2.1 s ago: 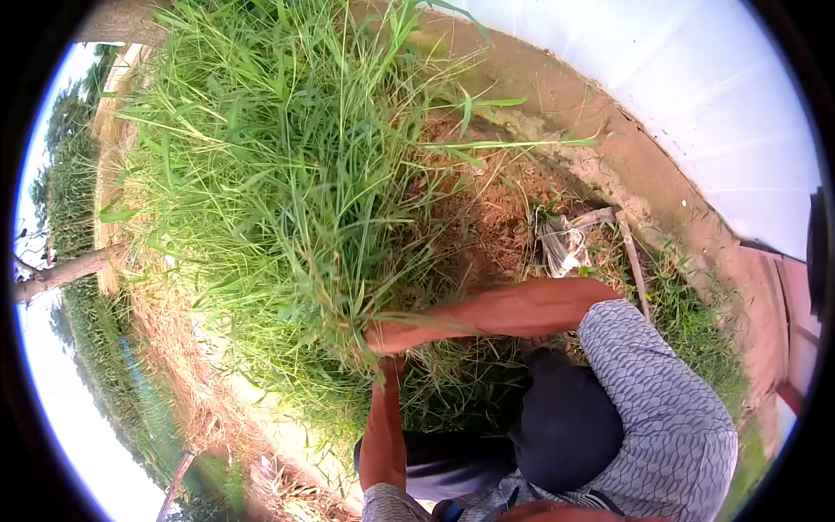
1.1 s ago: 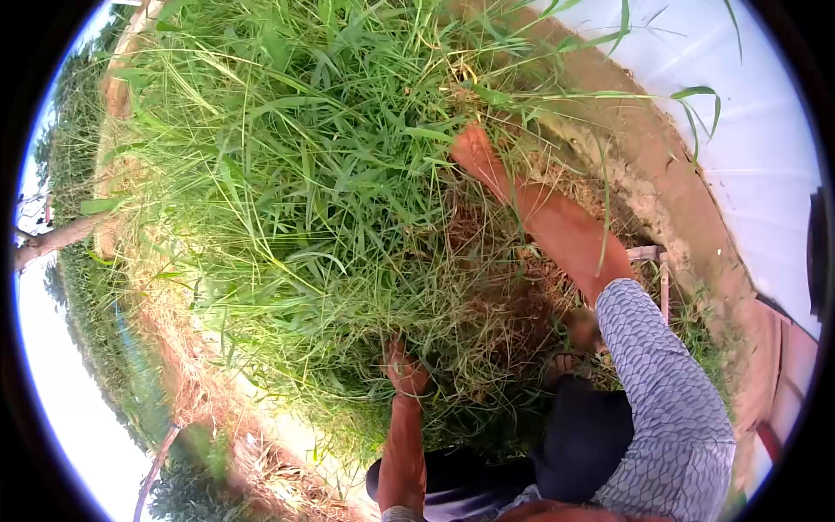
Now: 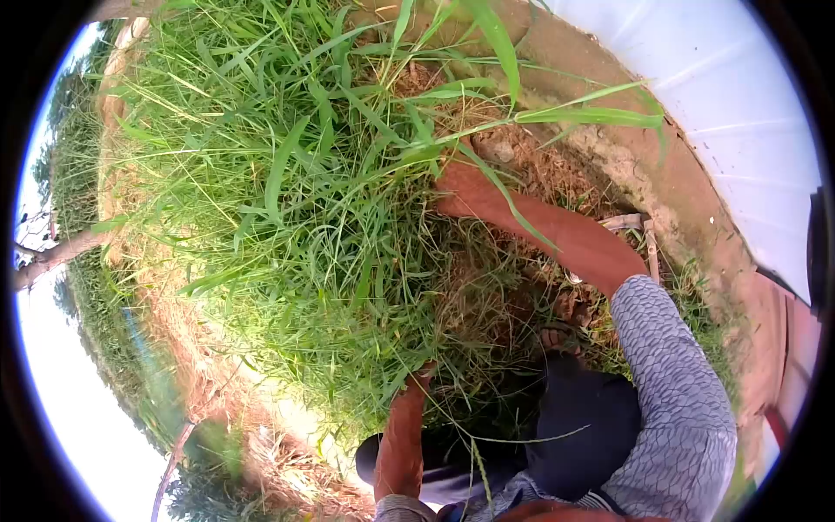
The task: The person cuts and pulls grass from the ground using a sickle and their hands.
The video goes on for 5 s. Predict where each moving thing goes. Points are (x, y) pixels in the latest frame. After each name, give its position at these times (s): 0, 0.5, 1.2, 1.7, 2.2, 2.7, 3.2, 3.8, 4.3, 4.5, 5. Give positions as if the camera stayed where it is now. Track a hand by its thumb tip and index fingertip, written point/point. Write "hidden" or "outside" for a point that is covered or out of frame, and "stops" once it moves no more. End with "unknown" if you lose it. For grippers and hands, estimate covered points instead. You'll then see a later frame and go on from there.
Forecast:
sickle with wooden handle: (651, 251) (651, 251) (651, 251) (649, 254) (652, 257) (654, 179) (507, 212) (511, 230) (575, 254) (559, 217) (572, 250)
bunch of long grass: (404, 339) (404, 341) (422, 364) hidden hidden hidden hidden hidden hidden hidden hidden
handful of green grass: hidden hidden hidden hidden hidden hidden hidden (409, 278) (423, 303) (422, 305) (410, 354)
left hand: (428, 351)/(414, 338) (425, 348)/(415, 337) (492, 397)/(487, 385) (476, 242)/(438, 205) (434, 267)/(420, 266) (415, 353)/(409, 350) (460, 295)/(423, 253) (422, 291)/(414, 291) (434, 315)/(427, 313) (432, 322)/(427, 318) (412, 371)/(417, 364)
right hand: (429, 184)/(430, 152) (399, 194)/(404, 185) (414, 333)/(413, 324) (655, 291)/(654, 278) (653, 349)/(661, 334) (658, 316)/(661, 298) (566, 295)/(573, 282) (569, 317)/(579, 302) (606, 344)/(614, 335) (594, 329)/(602, 323) (613, 335)/(611, 343)

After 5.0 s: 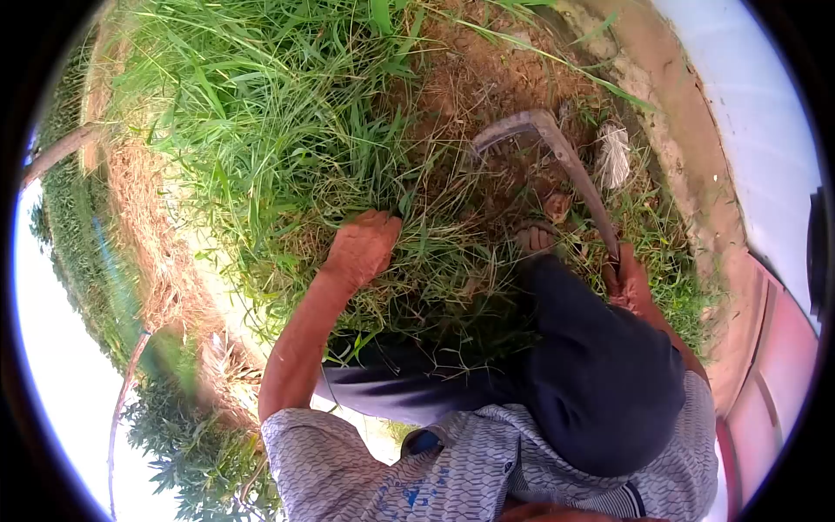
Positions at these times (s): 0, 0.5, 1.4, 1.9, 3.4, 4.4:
sickle with wooden handle: (571, 163) (513, 144) (510, 143) (563, 194) (622, 150) (581, 1)
handful of green grass: (385, 219) (352, 264) (398, 203) (412, 243) (314, 303) hidden
left hand: (383, 241)/(391, 232) (342, 283)/(346, 265) (438, 217)/(413, 207) (435, 273)/(432, 258) (306, 320)/(301, 316) (444, 84)/(458, 53)
right hand: (609, 250)/(605, 260) (561, 244)/(569, 233) (576, 235)/(582, 220) (615, 267)/(617, 271) (634, 277)/(641, 272) (595, 90)/(605, 92)

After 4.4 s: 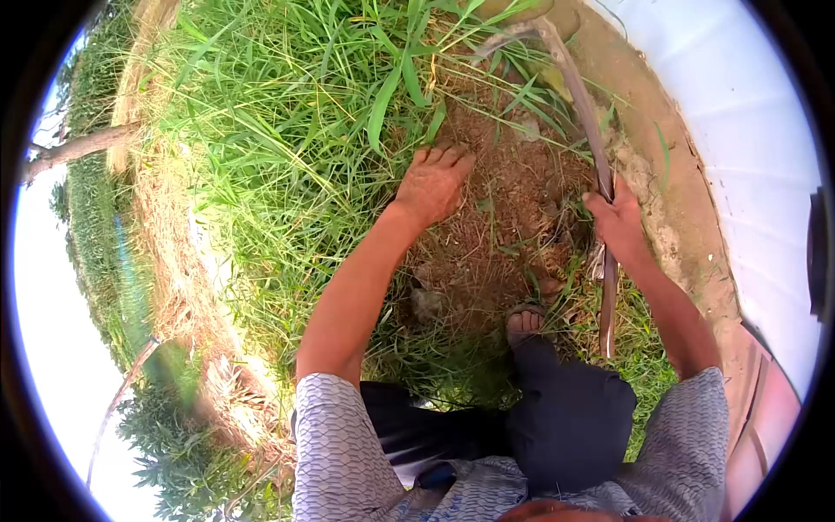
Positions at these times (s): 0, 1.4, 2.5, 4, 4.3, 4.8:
sickle with wooden handle: (583, 104) (516, 140) (475, 146) (483, 176) (494, 162) (471, 163)
left hand: (453, 183)/(467, 153) (381, 125)/(380, 122) (370, 139)/(392, 98) (301, 254)/(302, 223) (392, 203)/(390, 143) (393, 216)/(383, 210)
right hand: (588, 197)/(598, 196) (531, 216)/(542, 218) (488, 205)/(504, 206) (509, 271)/(525, 270) (516, 250)/(533, 250) (501, 246)/(518, 246)

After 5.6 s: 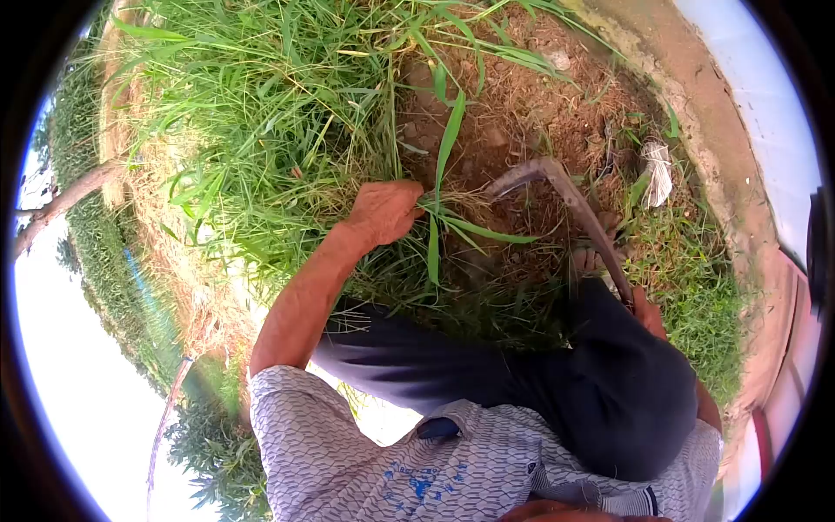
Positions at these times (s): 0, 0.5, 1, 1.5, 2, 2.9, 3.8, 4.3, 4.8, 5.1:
sickle with wooden handle: (581, 209) (515, 140) (484, 141) (473, 145) (470, 128) (518, 207) (517, 196) (491, 197) (488, 187) (537, 232)
tuft of broad-leaved grass: (434, 209) (358, 255) (358, 256) hidden hidden hidden hidden hidden hidden hidden
handful of green and dry grass: hidden hidden hidden hidden hidden hidden hidden (410, 232) (417, 261) (423, 271)
left hand: (417, 211)/(411, 199) (339, 257)/(342, 251) (341, 266)/(346, 250) (386, 184)/(378, 137) (376, 193)/(368, 194) (351, 249)/(352, 239) (448, 247)/(414, 220) (432, 247)/(425, 251) (426, 275)/(420, 265) (420, 289)/(417, 273)
right hand: (620, 299)/(630, 292) (574, 232)/(590, 227) (547, 215)/(562, 208) (532, 215)/(548, 206) (527, 199)/(545, 191) (586, 283)/(599, 269) (588, 264)/(603, 252) (565, 256)/(577, 242) (564, 260)/(579, 247) (607, 294)/(619, 282)

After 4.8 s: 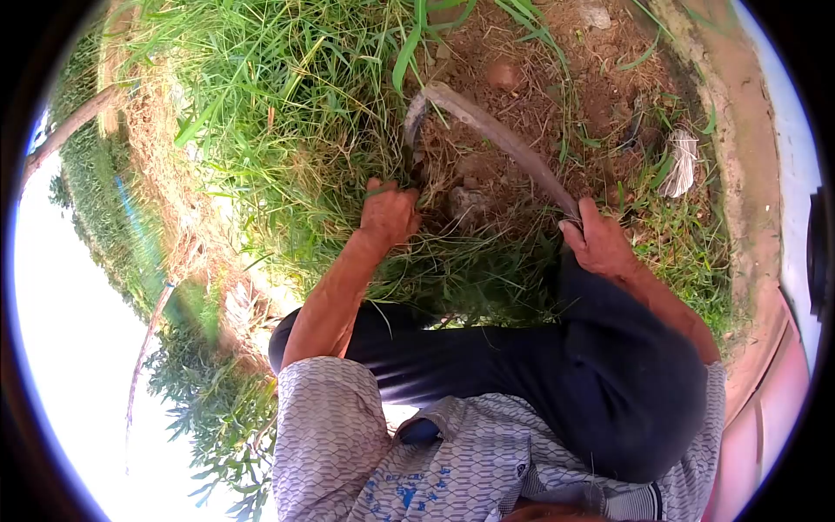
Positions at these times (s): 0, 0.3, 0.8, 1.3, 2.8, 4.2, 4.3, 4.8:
sickle with wooden handle: (496, 130) (541, 190) (423, 181) (537, 31) hidden hidden hidden hidden
handful of green and dry grass: (404, 198) (410, 211) (313, 233) (327, 186) (269, 198) hidden hidden hidden
left hand: (413, 215)/(407, 204) (403, 230)/(402, 211) (320, 242)/(310, 227) (323, 222)/(323, 214) (272, 213)/(289, 205) outside outside outside
right hand: (566, 228)/(585, 217) (605, 276)/(619, 266) (532, 236)/(554, 218) (589, 174)/(617, 177) unknown

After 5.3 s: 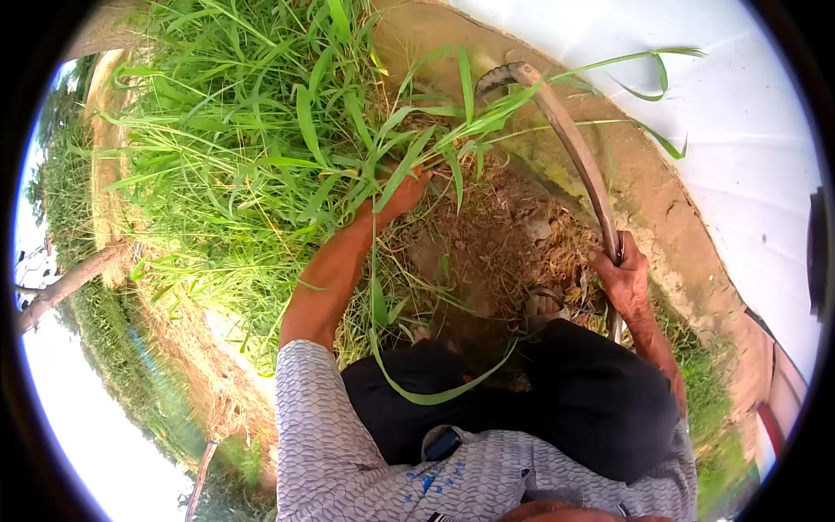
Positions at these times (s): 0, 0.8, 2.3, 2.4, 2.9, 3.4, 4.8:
sickle with wooden handle: (571, 137) (585, 232) (573, 183) (573, 187) (575, 194) (578, 197) (435, 111)
bunch of tall grass stalks: (417, 157) (418, 214) hidden hidden hidden hidden hidden
left hand: (405, 181)/(412, 166) (404, 211)/(401, 197) (395, 120)/(389, 84) (399, 116)/(408, 82) (379, 111)/(357, 85) (357, 116)/(346, 121) (340, 147)/(332, 132)
right hand: (593, 256)/(612, 254) (617, 324)/(623, 312) (603, 291)/(615, 281) (602, 296)/(616, 287) (604, 296)/(613, 310) (608, 301)/(616, 309) (458, 176)/(475, 188)

